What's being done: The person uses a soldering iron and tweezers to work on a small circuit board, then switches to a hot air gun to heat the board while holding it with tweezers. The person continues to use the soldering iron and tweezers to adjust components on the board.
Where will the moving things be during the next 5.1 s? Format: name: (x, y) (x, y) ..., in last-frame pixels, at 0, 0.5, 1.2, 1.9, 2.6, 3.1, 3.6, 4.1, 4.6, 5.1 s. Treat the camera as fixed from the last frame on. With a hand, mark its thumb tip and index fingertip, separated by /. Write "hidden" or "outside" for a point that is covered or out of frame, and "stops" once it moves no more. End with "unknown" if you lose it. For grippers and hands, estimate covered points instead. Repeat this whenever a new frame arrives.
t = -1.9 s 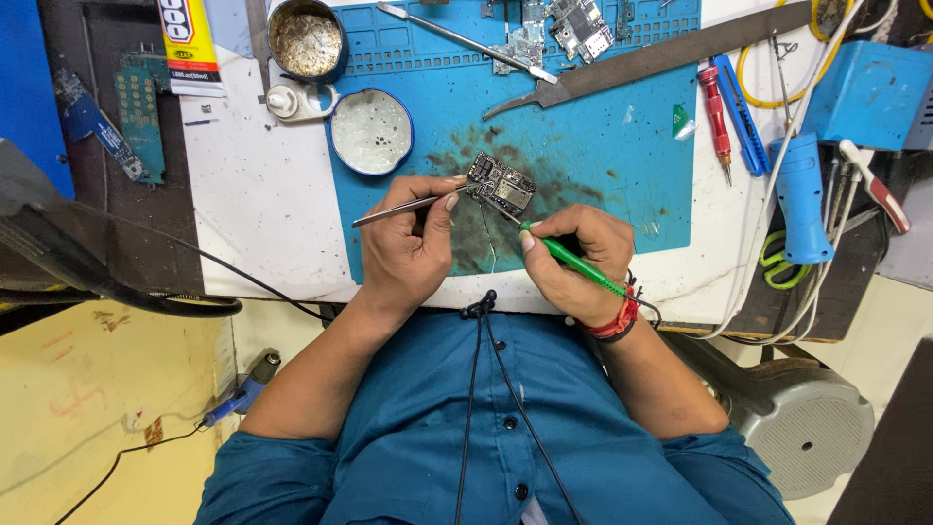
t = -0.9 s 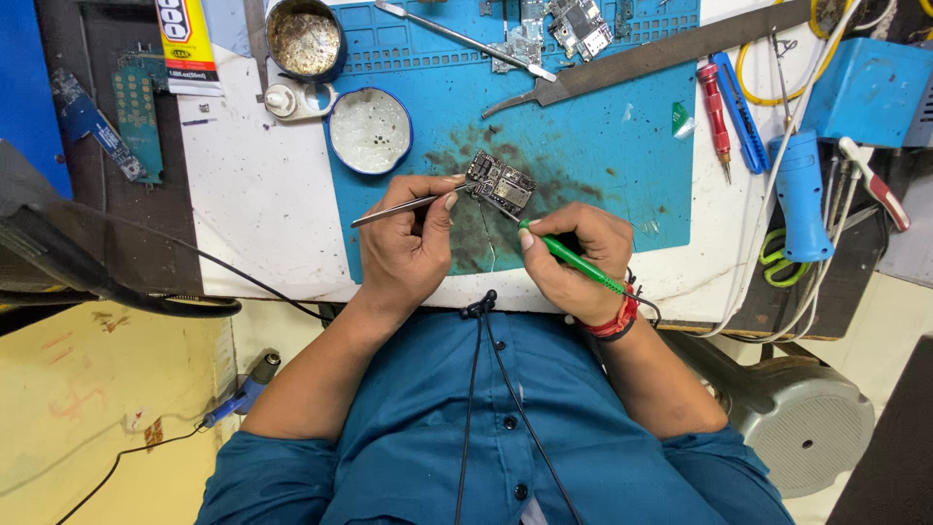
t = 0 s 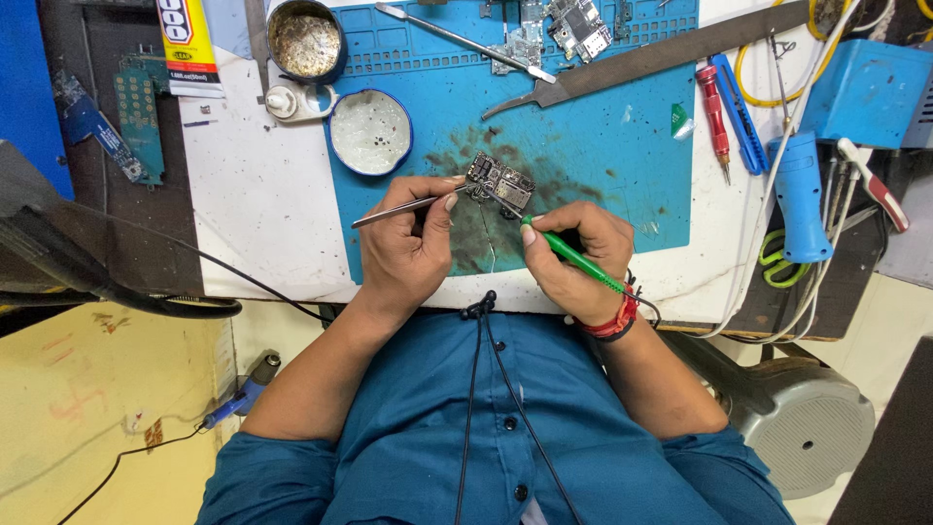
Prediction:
green soldering iron: (570, 254) (570, 254) (570, 255) (570, 254) (570, 254) (570, 256) (570, 256) (587, 248) (618, 287) (546, 299)
metal tweezers: (413, 206) (413, 206) (412, 206) (412, 206) (412, 206) (412, 203) (413, 203) (403, 205) (397, 233) (395, 247)
small black circuit board: (500, 184) (500, 184) (500, 184) (500, 184) (500, 184) (500, 184) (500, 184) (500, 184) (500, 184) (494, 202)
left hand: (453, 194)/(452, 182) (453, 192)/(452, 182) (453, 192)/(451, 183) (453, 194)/(452, 181) (453, 193)/(452, 183) (454, 191)/(452, 182) (452, 190)/(451, 183) (450, 194)/(446, 183) (437, 225)/(437, 211) (438, 242)/(437, 226)
right hand: (530, 228)/(542, 227) (528, 230)/(539, 228) (529, 227)/(540, 225) (530, 227)/(541, 226) (529, 227)/(540, 226) (529, 228)/(540, 227) (528, 230)/(539, 229) (551, 220)/(566, 213) (590, 256)/(601, 252) (514, 281)/(517, 241)

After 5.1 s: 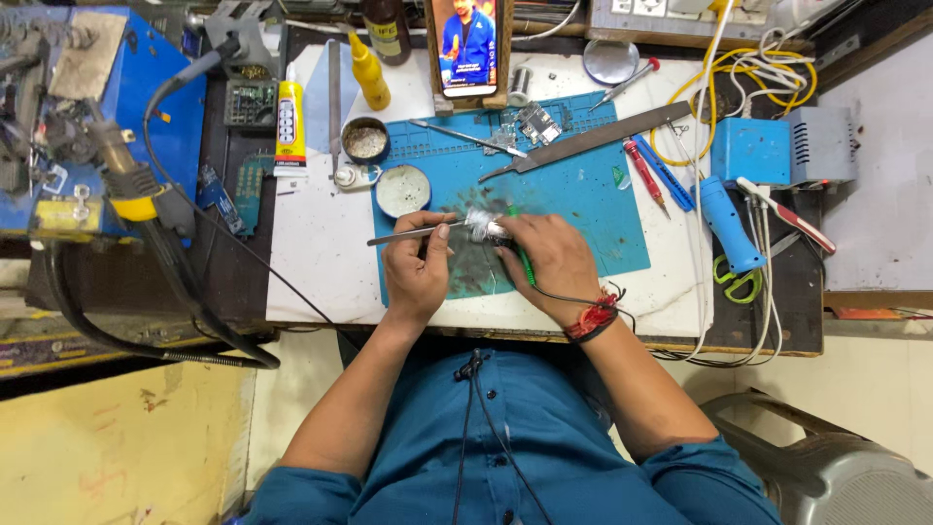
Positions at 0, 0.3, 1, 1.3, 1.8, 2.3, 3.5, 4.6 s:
green soldering iron: (525, 262) (529, 225) (534, 206) (562, 192) (560, 237) stops
metal tweezers: (415, 232) (415, 225) (419, 206) (421, 201) (439, 203) stops
small black circuit board: (487, 226) (503, 224) (487, 197) (483, 190) stops
left hand: (445, 226)/(445, 218) (445, 217)/(444, 210) (450, 200)/(444, 191) (458, 196)/(455, 193) (469, 195)/(466, 190) stops
right hand: (500, 253)/(498, 217) (494, 236)/(511, 193) (514, 204)/(514, 167) (553, 193)/(556, 172) (537, 230)/(549, 221) (530, 231)/(541, 225) stops

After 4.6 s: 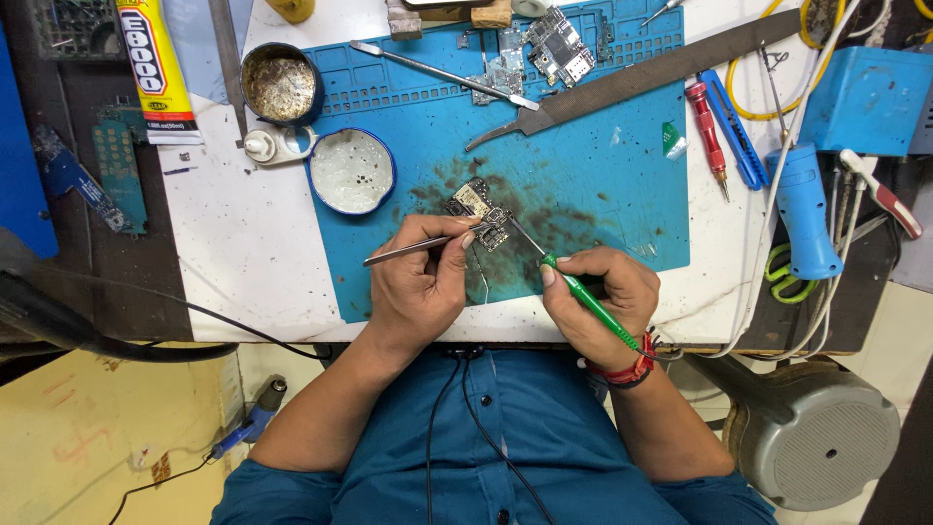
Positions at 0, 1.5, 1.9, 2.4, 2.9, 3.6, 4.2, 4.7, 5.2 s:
green soldering iron: (580, 293) (578, 298) (577, 298) (576, 299) (622, 334) outside outside outside outside
metal tweezers: (423, 245) (421, 246) (420, 245) (419, 245) (427, 243) (435, 259) (441, 261) (448, 284) (559, 323)
left hand: (467, 233)/(463, 225) (467, 233)/(463, 225) (466, 233)/(462, 225) (468, 234)/(463, 226) (473, 233)/(469, 225) (487, 253)/(480, 241) (495, 257)/(485, 247) (504, 280)/(490, 263) (470, 403)/(438, 348)
right hand: (548, 270)/(563, 265) (545, 276)/(558, 269) (545, 275)/(558, 268) (544, 276)/(557, 269) (581, 260)/(598, 254) outside outside (684, 254)/(706, 230) (523, 296)/(535, 264)

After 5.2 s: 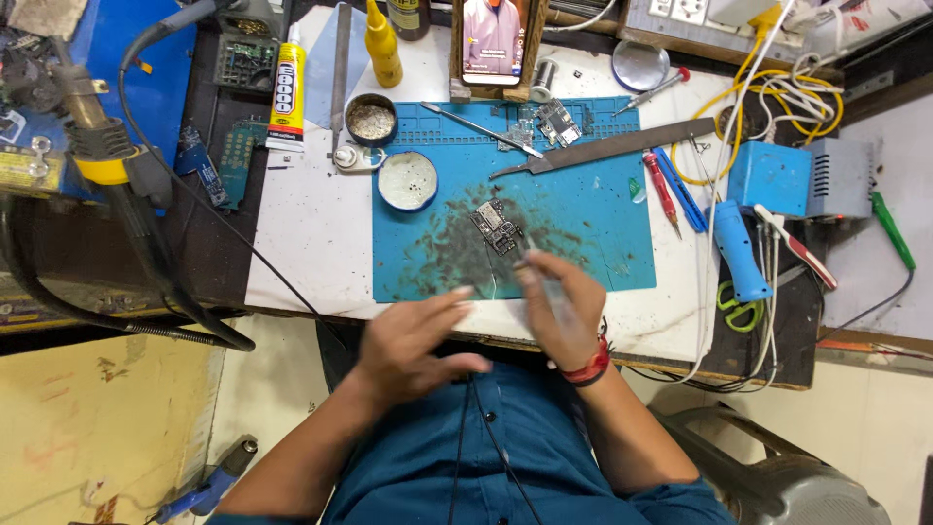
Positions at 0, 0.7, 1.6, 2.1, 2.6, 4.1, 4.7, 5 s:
metal tweezers: (554, 296) (620, 229) (638, 212) (631, 213) (633, 210) hidden (492, 274) (467, 304)
black and yellow hot air gun: (112, 187) (84, 200) (144, 192) (386, 220) (394, 222) (456, 207) (490, 240) (458, 250)
left hand: (484, 367)/(461, 308) (165, 278)/(161, 297) (210, 299)/(166, 285) (361, 307)/(323, 288) (365, 306)/(331, 290) (413, 289)/(389, 264) (466, 407)/(453, 407) (446, 316)/(403, 230)
right hand: (526, 275)/(534, 249) (580, 245)/(598, 190) (608, 195)/(639, 166) (619, 198)/(622, 170) (605, 188)/(616, 169) (620, 207)/(633, 180) (479, 257)/(468, 231) (443, 294)/(436, 256)

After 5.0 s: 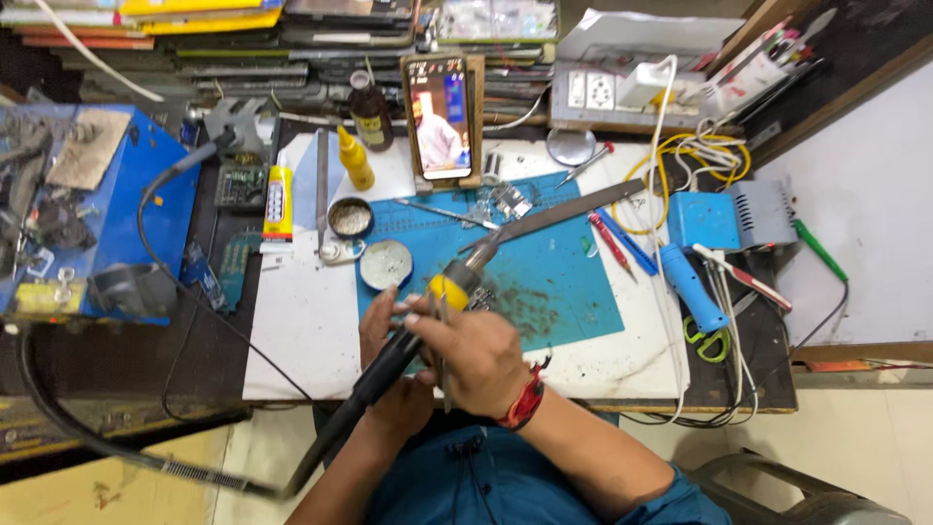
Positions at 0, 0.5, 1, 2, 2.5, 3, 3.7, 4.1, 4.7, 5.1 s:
metal tweezers: (443, 357) (601, 312) (574, 323) (555, 306) (546, 300) stops
black and yellow hot air gun: (430, 311) (375, 270) (403, 235) (426, 221) stops
left hand: (428, 371)/(390, 304) (369, 282)/(367, 267) (406, 206)/(414, 222) (440, 201)/(430, 218) stops
right hand: (424, 352)/(414, 317) (595, 314)/(601, 276) (559, 310)/(565, 289) (531, 300)/(537, 287) (526, 298)/(530, 285) stops

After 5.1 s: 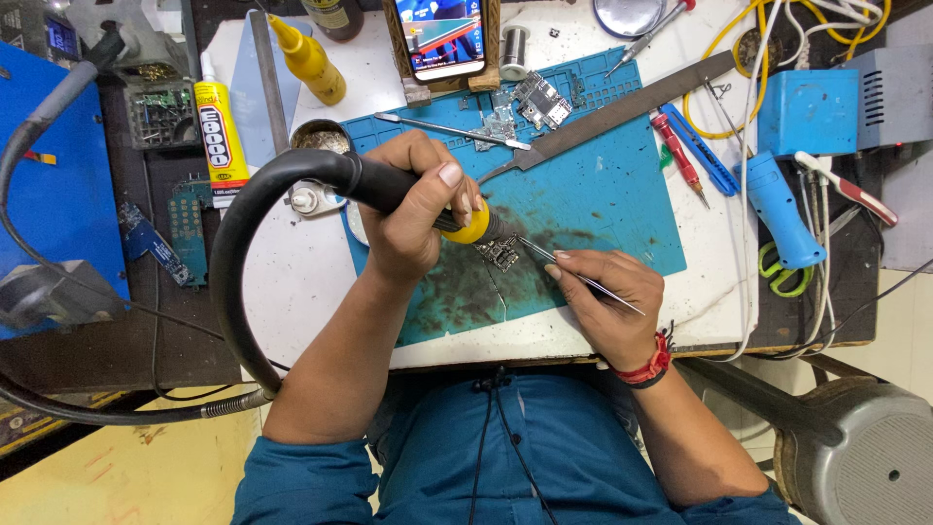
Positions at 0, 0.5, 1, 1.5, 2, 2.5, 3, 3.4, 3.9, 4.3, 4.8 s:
right hand: (556, 271)/(561, 257) (560, 267)/(568, 250) (569, 262)/(579, 245) (570, 261)/(582, 246) (569, 258)/(578, 246) (569, 258)/(579, 246) (568, 257)/(578, 245) (568, 261)/(579, 248) (564, 264)/(571, 254) stops

